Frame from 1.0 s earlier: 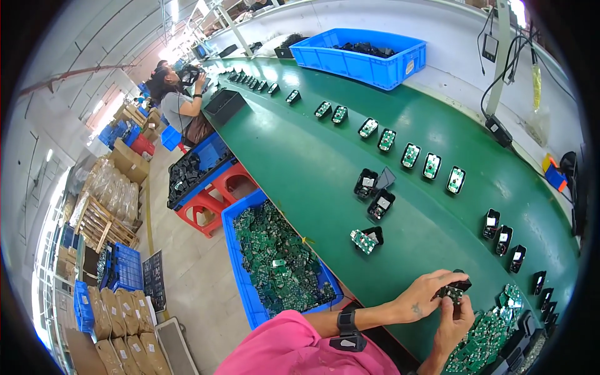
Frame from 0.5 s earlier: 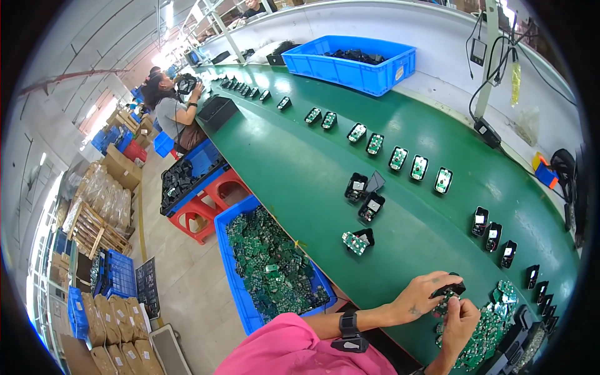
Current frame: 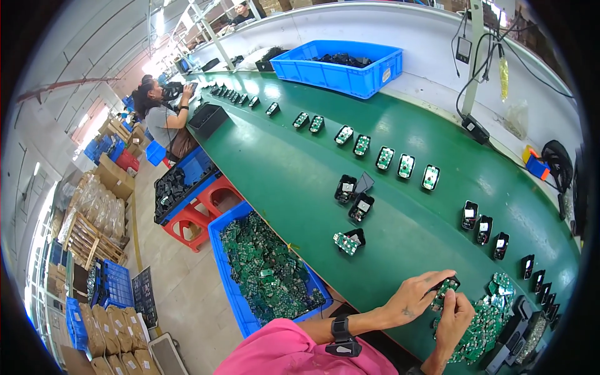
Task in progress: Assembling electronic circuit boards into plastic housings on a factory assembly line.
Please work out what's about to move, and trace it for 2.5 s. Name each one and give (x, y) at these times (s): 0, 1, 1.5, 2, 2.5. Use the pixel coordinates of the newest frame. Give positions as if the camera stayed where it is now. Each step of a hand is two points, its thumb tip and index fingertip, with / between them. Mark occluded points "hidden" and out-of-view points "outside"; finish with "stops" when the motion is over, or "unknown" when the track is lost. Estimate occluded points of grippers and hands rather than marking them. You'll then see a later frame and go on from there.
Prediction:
black plastic housing: (445, 291) (432, 283) (422, 278) (433, 294) (458, 297)
green circuit board: (443, 294) (432, 283) (423, 277) (433, 294) hidden
left hand: (433, 291)/(452, 269) (428, 279)/(437, 265) (417, 278)/(423, 263) (428, 298)/(423, 279) (444, 300)/(452, 286)
right hand: (451, 291)/(447, 303) (439, 284)/(446, 267) (423, 287)/(442, 270) (428, 306)/(455, 287) (455, 308)/(473, 293)

